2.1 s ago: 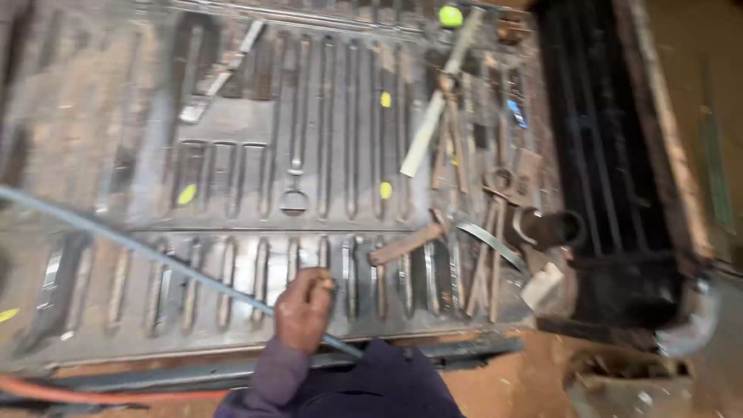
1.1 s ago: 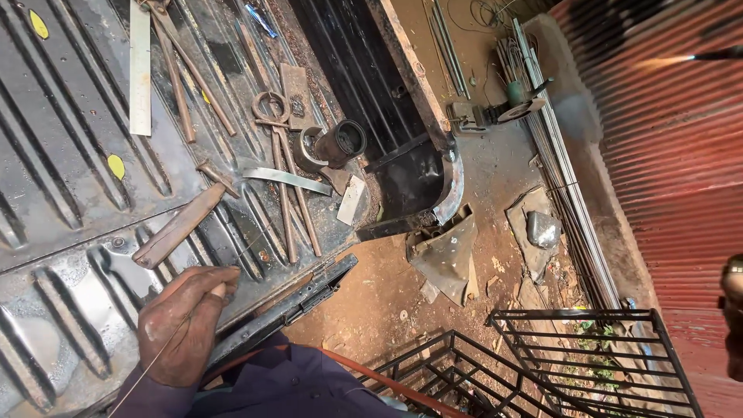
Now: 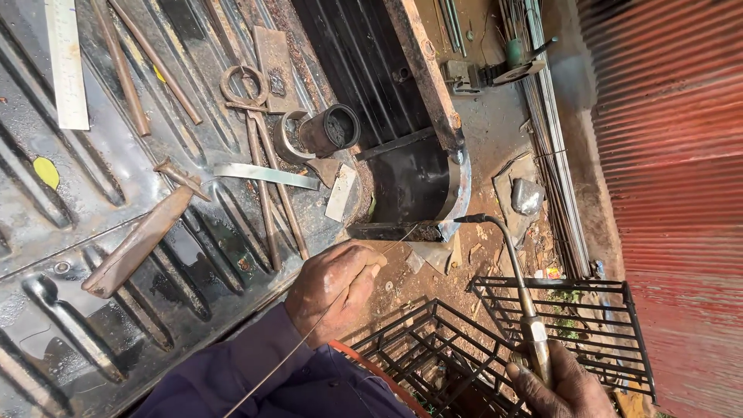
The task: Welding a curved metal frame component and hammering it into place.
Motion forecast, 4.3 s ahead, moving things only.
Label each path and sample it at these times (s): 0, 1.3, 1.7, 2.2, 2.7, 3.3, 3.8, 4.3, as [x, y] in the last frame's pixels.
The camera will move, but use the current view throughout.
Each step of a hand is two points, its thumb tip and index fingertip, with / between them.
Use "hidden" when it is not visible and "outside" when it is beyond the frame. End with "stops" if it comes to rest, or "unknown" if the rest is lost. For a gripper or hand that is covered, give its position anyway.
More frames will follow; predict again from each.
gas welding torch: [533, 329] [529, 335] [537, 345] [543, 347] [543, 347] [544, 350] [545, 350] [537, 352]
thin filler rod: [316, 325] [318, 321] [316, 323] [318, 322] [311, 326] [313, 332] [319, 330] [340, 359]
left hand: [373, 274]/[378, 263] [366, 275]/[376, 270] [367, 274]/[376, 268] [367, 271]/[377, 266] [371, 274]/[382, 267] [373, 283]/[388, 271] [380, 286]/[395, 273] [407, 308]/[414, 308]
right hand: [512, 363]/[525, 348] [507, 370]/[521, 346] [517, 377]/[534, 356] [523, 381]/[538, 366] [522, 382]/[534, 363] [523, 384]/[542, 361] [524, 384]/[538, 368] [522, 392]/[526, 375]

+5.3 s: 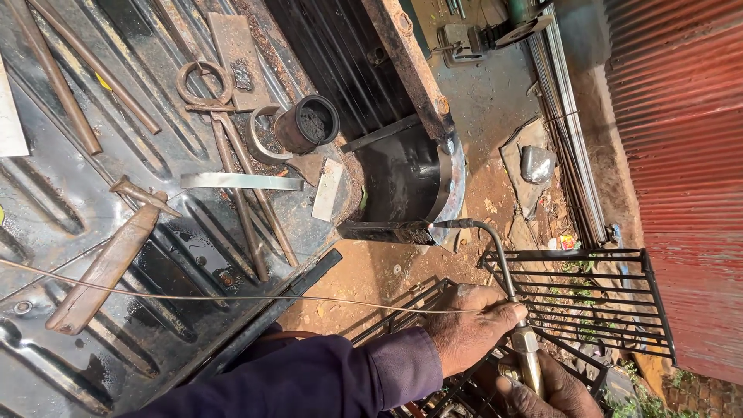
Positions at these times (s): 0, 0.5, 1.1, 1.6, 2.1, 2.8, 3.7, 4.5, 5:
gas welding torch: [524, 339] [520, 337] [518, 336] [518, 336] [518, 337] [519, 338] [524, 351] [458, 351] [446, 350]
thin filler rod: [238, 298] [234, 280] [231, 274] [232, 271] [234, 270] [234, 270] [334, 371] [352, 330] [359, 339]
left hand: [523, 312]/[510, 327] [518, 312]/[505, 328] [516, 309]/[502, 327] [514, 310]/[504, 324] [517, 311]/[504, 327] [517, 312]/[506, 327] [525, 327]/[513, 330] [333, 288]/[354, 280] [348, 286]/[366, 274]
right hand: [516, 379]/[516, 350] [504, 383]/[513, 344] [502, 381]/[509, 343] [506, 375]/[508, 345] [505, 376]/[505, 352] [506, 377]/[505, 356] [492, 381]/[497, 357] [437, 378]/[452, 357] [426, 378]/[447, 353]

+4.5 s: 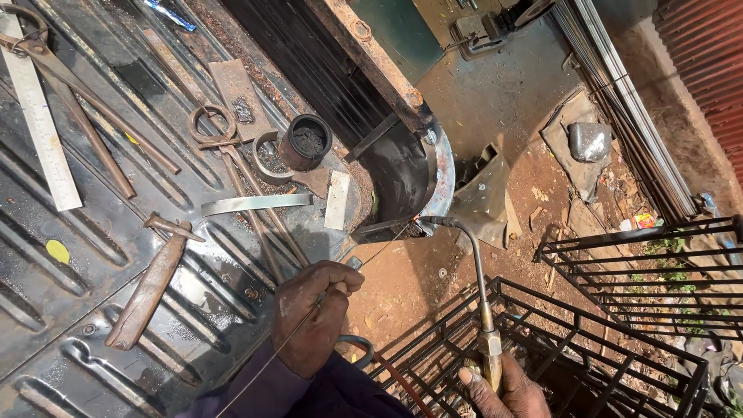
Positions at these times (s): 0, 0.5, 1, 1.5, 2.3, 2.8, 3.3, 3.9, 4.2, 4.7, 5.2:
gas welding torch: [490, 341] [476, 342] [463, 323] [463, 297] [461, 297] [471, 307] [481, 318] [503, 329] [489, 322] stops
thin filler rod: [308, 316] [312, 322] [282, 336] outside [66, 275] stops
rusty pincer tongs with sliding ring: [240, 186] [240, 186] [240, 186] [240, 186] [240, 186] [240, 186] [240, 186] [234, 182] [216, 243] [200, 298] [221, 288]
wooden-handled hammer: [151, 286] [151, 286] [151, 286] [151, 286] [120, 245] [137, 271] stops
curved silver metal strip: [258, 202] [258, 202] [258, 202] [258, 202] [258, 202] [258, 202] [258, 202] [243, 210] [206, 203] [230, 218] [230, 218]
narrow rusty metal bar: [169, 63] [169, 63] [169, 63] [169, 63] [169, 63] [169, 63] [169, 63] [175, 64] [167, 109] [180, 127] [180, 127]
left hand: [335, 289]/[354, 280] [348, 286]/[364, 272] [339, 266]/[356, 252] [89, 278]/[117, 270] [119, 248]/[113, 248] [259, 209]/[224, 208] [204, 231]/[179, 220] [256, 220]/[251, 234] [210, 250]/[222, 260] [181, 361]/[186, 337] [222, 344]/[229, 337]
right hand: [469, 371]/[486, 349] [458, 372]/[479, 345] [437, 349]/[451, 330] [439, 328]/[449, 306] [436, 321]/[450, 305] unknown

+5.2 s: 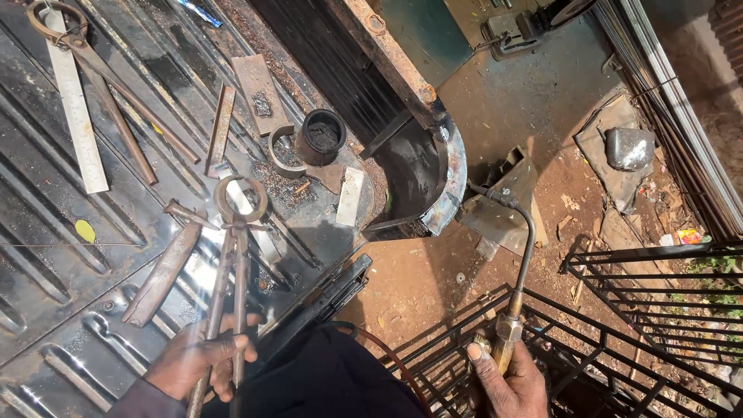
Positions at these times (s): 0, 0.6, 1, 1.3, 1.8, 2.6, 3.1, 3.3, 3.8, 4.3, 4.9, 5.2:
gas welding torch: [509, 326] [557, 338] [391, 289] [168, 165] [152, 217] stops
rusty pincer tongs with sliding ring: [232, 273] [133, 159] [104, 232] [6, 361] [20, 291] [237, 131] [279, 120] [297, 126] [309, 124] [319, 118] [327, 126] [324, 131]
left hand: [241, 331]/[250, 325] [196, 272]/[230, 241] [131, 294]/[132, 308] outside outside [212, 127]/[218, 107] [271, 125]/[290, 96] [291, 129]/[318, 101] [309, 135]/[333, 105] [316, 132]/[337, 97] [306, 134]/[327, 98] [301, 153]/[340, 98]
right hand: [478, 353]/[487, 331] [515, 361]/[517, 343] [381, 317]/[394, 336] [162, 203]/[170, 208] [229, 215]/[216, 217] [279, 206]/[315, 150] [291, 150]/[317, 99] [307, 154]/[330, 114] [320, 165]/[343, 124] [327, 156]/[347, 117] [323, 164]/[328, 132] [315, 169]/[319, 145]

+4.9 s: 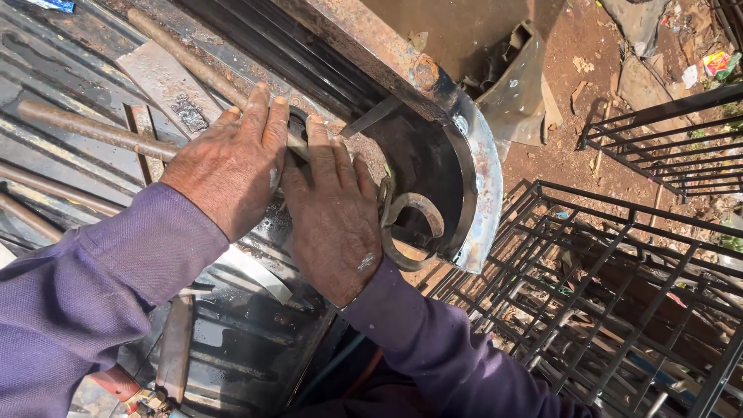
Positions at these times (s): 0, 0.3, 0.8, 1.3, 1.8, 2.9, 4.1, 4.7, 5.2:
rusty pincer tongs with sliding ring: [288, 151] [286, 163] [299, 161] [275, 210] [268, 249] [277, 295] [275, 243] [267, 194] [265, 254]
wooden-handled hammer: [176, 343] [176, 343] [176, 343] [176, 343] [176, 343] [176, 343] hidden hidden [112, 297]
left hand: [262, 166]/[272, 98] [265, 192]/[293, 97] [264, 191]/[289, 118] [246, 214]/[260, 170] [260, 275]/[255, 216] [282, 314]/[253, 280] [226, 258]/[232, 233] [203, 197]/[205, 169] [209, 287]/[205, 246]
right hand: [301, 209]/[293, 161] [292, 220]/[287, 186] [315, 211]/[309, 165] [304, 241]/[296, 176] [291, 282]/[278, 222] [290, 314]/[270, 272] [342, 350]/[329, 324] [200, 284]/[211, 275] [207, 260]/[213, 255]

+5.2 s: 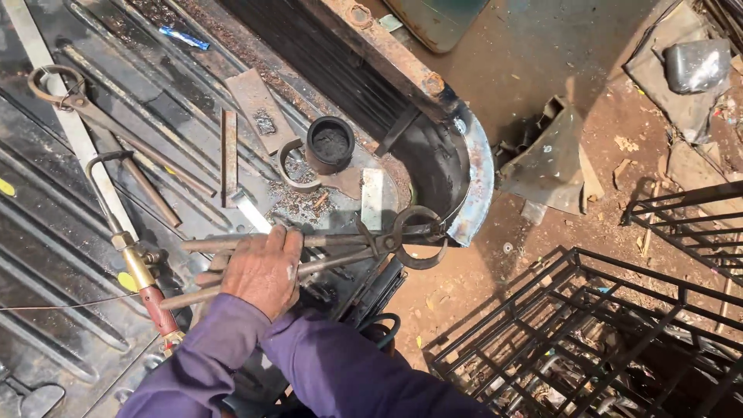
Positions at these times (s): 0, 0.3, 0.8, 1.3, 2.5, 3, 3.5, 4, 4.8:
rusty pincer tongs with sliding ring: [331, 251] [341, 243] [355, 216] [366, 204] [377, 204] [377, 211] [378, 215] [378, 241] [375, 233]
wooden-handled hammer: [209, 279] [268, 306] [388, 362] [492, 370] [571, 99] [531, 160] [522, 194] [583, 170] [595, 243]
left hand: [287, 268]/[292, 236] [293, 258]/[300, 217] [305, 211]/[328, 170] [318, 208]/[353, 171] [342, 193]/[359, 165] [343, 196]/[360, 170] [348, 205]/[356, 190] [345, 256]/[375, 226] [370, 234]/[376, 215]
right hand: [274, 271]/[278, 269] [277, 281]/[277, 276] [372, 331]/[367, 325] [472, 373]/[471, 338] [620, 133]/[593, 127] [559, 191]/[562, 175] [559, 215]/[556, 193] [625, 226]/[593, 200] [631, 294]/[605, 272]

